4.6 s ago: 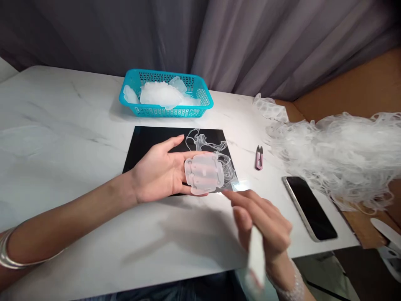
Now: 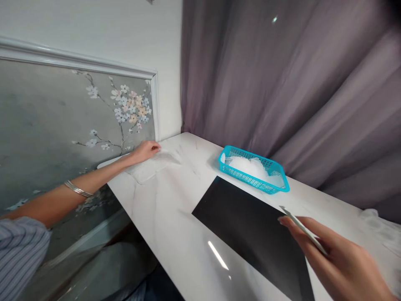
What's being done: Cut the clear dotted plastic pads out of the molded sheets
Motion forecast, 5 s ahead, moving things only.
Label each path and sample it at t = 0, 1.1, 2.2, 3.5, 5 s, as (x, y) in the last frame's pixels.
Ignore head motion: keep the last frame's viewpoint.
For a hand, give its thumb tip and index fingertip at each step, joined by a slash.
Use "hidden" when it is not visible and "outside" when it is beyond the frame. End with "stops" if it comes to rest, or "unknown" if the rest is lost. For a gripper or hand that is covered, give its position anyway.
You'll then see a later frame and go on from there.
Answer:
white pen-shaped craft knife: (305, 232) hidden (329, 278) (282, 288) hidden
clear molded sheet of pads: (152, 166) (318, 245) (223, 219) (223, 218) (231, 217)
clear dotted plastic pad: hidden hidden (284, 234) (287, 237) (264, 230)
left hand: (164, 149)/(163, 149) (207, 191)/(204, 195) (268, 264)/(274, 247) (263, 258)/(271, 245) (255, 198)/(274, 224)
right hand: (285, 227)/(283, 226) outside/(391, 199) (289, 240)/(284, 243) (272, 244)/(262, 228) unknown

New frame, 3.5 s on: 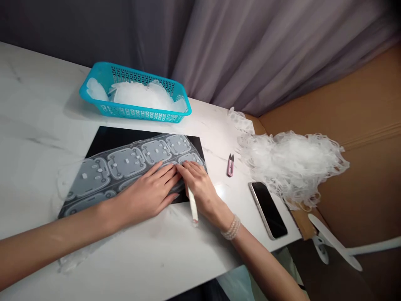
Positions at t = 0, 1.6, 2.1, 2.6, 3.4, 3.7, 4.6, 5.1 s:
white pen-shaped craft knife: (192, 203) hidden hidden (243, 249) (199, 186) (234, 186) (182, 165) (182, 176)
clear molded sheet of pads: (128, 182) (128, 184) (128, 184) (128, 184) (129, 181) (127, 189) (125, 199) (128, 199)
clear dotted plastic pad: (191, 161) (169, 173) (169, 175) (148, 112) hidden hidden hidden hidden
left hand: (177, 192)/(182, 174) (150, 143)/(178, 159) (152, 145)/(179, 159) (144, 109)/(154, 103) (163, 160)/(174, 146) (165, 165)/(174, 153) (163, 167)/(167, 157) (162, 168)/(167, 155)

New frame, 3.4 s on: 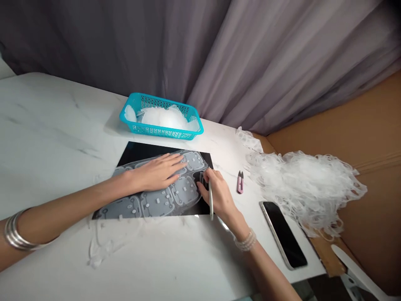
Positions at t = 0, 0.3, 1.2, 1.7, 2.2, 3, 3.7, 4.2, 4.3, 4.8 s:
white pen-shaped craft knife: (211, 199) (245, 202) (196, 178) (194, 189) (266, 170) (247, 180) (245, 182) (250, 182) (251, 188) (264, 186)
clear molded sheet of pads: (150, 189) (148, 196) (144, 206) (147, 206) (147, 203) (151, 204) stops
clear dotted plastic pad: (194, 161) (194, 161) (194, 161) (190, 160) (233, 157) (202, 175) (199, 177) (206, 171) (207, 169) (171, 149)
left hand: (179, 172)/(188, 160) (180, 177)/(188, 167) (178, 179)/(181, 170) (178, 179)/(181, 168) (176, 180)/(183, 167) (193, 169)/(201, 170) (191, 168)/(201, 167) (183, 160)/(196, 161) (181, 161)/(196, 164) (176, 142)/(182, 137)
right hand: (205, 183)/(207, 185) (231, 183)/(235, 188) (183, 167)/(177, 167) (184, 169)/(177, 162) (246, 159)/(243, 156) (232, 169)/(226, 158) (230, 171)/(224, 160) (231, 168)/(227, 160) (229, 170)/(222, 163) (275, 167)/(234, 172)

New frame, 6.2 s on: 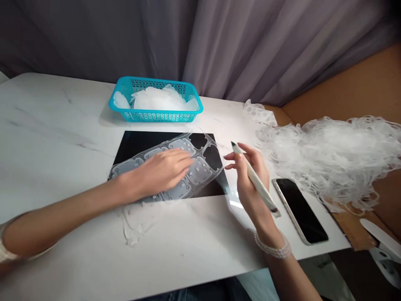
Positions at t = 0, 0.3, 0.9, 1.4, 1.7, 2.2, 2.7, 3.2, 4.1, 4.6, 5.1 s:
white pen-shaped craft knife: (254, 178) (220, 201) (199, 230) (202, 215) (220, 205) (298, 190) (248, 180) (208, 172) (231, 163) (270, 186) (225, 215)
clear dotted plastic pad: (199, 171) (199, 171) (199, 171) (199, 171) (198, 167) (244, 161) (185, 175) (185, 169) (186, 168) (188, 175) (196, 158)
left hand: (188, 165)/(196, 162) (178, 189)/(187, 176) (178, 188)/(186, 178) (177, 190)/(186, 178) (176, 190)/(186, 178) (180, 187)/(189, 176) (198, 174)/(200, 176) (195, 167)/(196, 173) (198, 164)/(203, 166) (196, 164)/(200, 157) (175, 142)/(198, 153)
right hand: (238, 154)/(235, 146) (199, 181)/(193, 178) (195, 194)/(187, 202) (189, 183)/(180, 174) (200, 175)/(188, 168) (267, 166)/(274, 156) unknown

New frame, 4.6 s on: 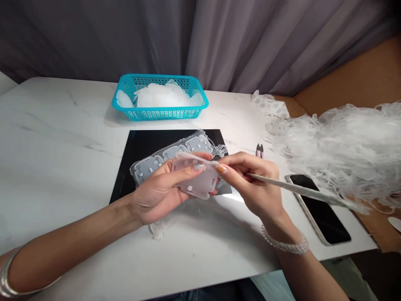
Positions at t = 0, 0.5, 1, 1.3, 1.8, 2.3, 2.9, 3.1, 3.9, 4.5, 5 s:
white pen-shaped craft knife: (291, 188) (239, 218) (316, 168) (313, 161) (286, 146) (252, 159) (213, 171) (210, 173) (198, 188) (230, 198) (302, 221)
clear molded sheet of pads: (175, 171) (175, 171) (175, 171) (175, 171) (175, 171) (176, 173) (156, 187) (156, 187) (156, 190) (171, 189) (174, 196)
clear dotted plastic pad: (195, 175) (203, 157) (201, 164) (202, 166) (161, 85) hidden hidden hidden hidden hidden hidden
clear dotted plastic pad: (199, 145) (199, 145) (199, 145) (199, 145) (199, 145) (199, 145) (199, 145) (199, 145) (199, 145) (194, 158) (188, 173)
left hand: (205, 164)/(209, 157) (180, 141)/(206, 151) (178, 139)/(214, 148) (176, 140)/(214, 151) (163, 90)/(170, 75) (182, 162)/(191, 150) (181, 182)/(183, 165) (181, 182)/(184, 165) (179, 182)/(183, 166) (179, 181)/(185, 162) (199, 143)/(204, 156)
right hand: (216, 165)/(213, 169) (209, 172)/(206, 173) (267, 136)/(241, 154) (263, 136)/(242, 152) (261, 133)/(241, 144) (226, 142)/(222, 145) (187, 159)/(185, 162) (185, 162)/(182, 165) (184, 167)/(180, 166) unknown

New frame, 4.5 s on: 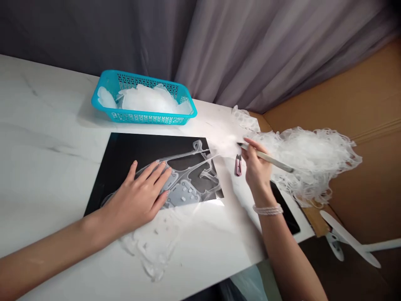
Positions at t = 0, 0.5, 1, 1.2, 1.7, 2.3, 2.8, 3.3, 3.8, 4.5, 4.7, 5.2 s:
white pen-shaped craft knife: (218, 205) (276, 223) (207, 177) (208, 183) (231, 166) (228, 176) (230, 175) (230, 175) (236, 178) (264, 173) (253, 170) (242, 163)
clear molded sheet of pads: (160, 199) (167, 205) (167, 205) (167, 205) (167, 205) (167, 205) (167, 205) (167, 205) (167, 205) (167, 205) (167, 205) (171, 195)
clear dotted plastic pad: (179, 167) (175, 180) (173, 181) (173, 179) (169, 174) (174, 177) (179, 172) (177, 172) (189, 158) (133, 103) hidden hidden
left hand: (166, 189)/(172, 169) (189, 153)/(192, 165) (184, 177)/(185, 177) (183, 173)/(180, 181) (170, 158)/(180, 160) (170, 159)/(182, 161) (174, 163)/(184, 162) (175, 165)/(183, 163) (169, 157)/(176, 159) (146, 113)/(155, 101) (161, 102)/(161, 73) (184, 141)/(186, 143)

